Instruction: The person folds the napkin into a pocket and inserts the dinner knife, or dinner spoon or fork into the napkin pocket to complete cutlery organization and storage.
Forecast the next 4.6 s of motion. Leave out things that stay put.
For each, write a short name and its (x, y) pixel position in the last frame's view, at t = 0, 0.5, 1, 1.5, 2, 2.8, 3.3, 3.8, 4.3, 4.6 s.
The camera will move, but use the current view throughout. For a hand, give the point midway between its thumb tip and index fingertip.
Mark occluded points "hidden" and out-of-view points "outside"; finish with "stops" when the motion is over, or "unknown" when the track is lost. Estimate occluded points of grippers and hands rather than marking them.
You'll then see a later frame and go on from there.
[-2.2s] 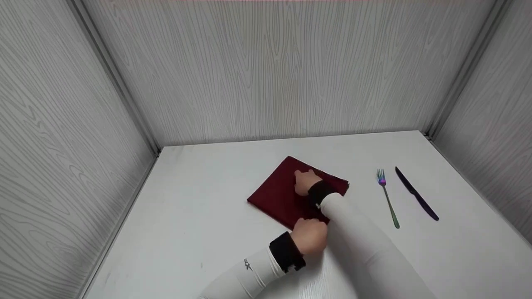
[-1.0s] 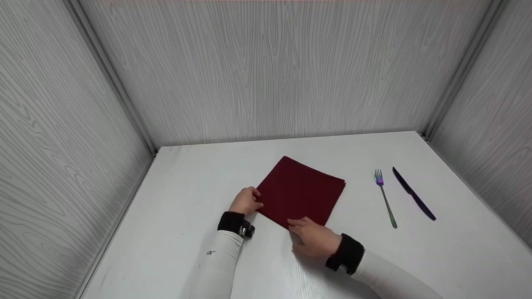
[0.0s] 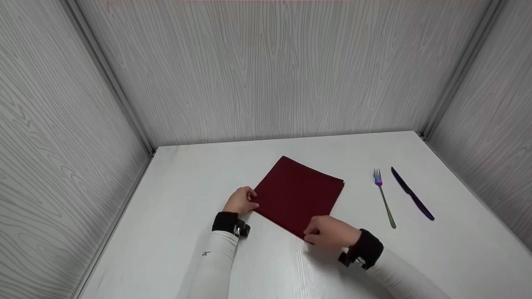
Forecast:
dark red cloth napkin: (296, 197) (296, 197) (298, 198) (313, 202) stops
left hand: (254, 196) (253, 197) (256, 197) (269, 202) (269, 201) (282, 187) (268, 194) (261, 193) stops
right hand: (303, 230) (334, 171) (332, 177) (352, 184) (347, 175) (284, 188) (303, 200) (302, 207) stops

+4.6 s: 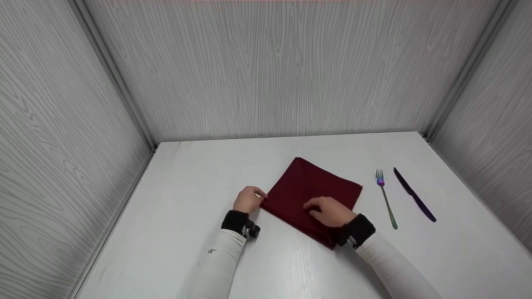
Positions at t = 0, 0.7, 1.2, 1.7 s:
left hand: (261, 193) (279, 201) (279, 201) unknown
right hand: (304, 206) (286, 179) (283, 171) unknown

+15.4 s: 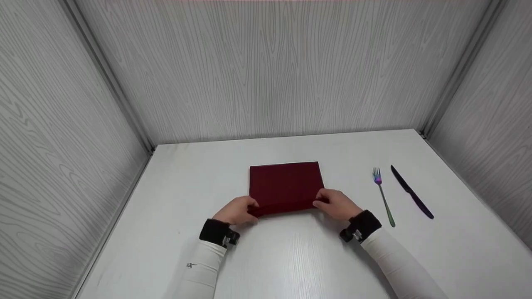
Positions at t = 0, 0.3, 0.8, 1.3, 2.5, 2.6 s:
left hand: (255, 210) (251, 210) (251, 203) (250, 199) (248, 197) unknown
right hand: (312, 201) (316, 204) (325, 198) (322, 192) (324, 198) unknown

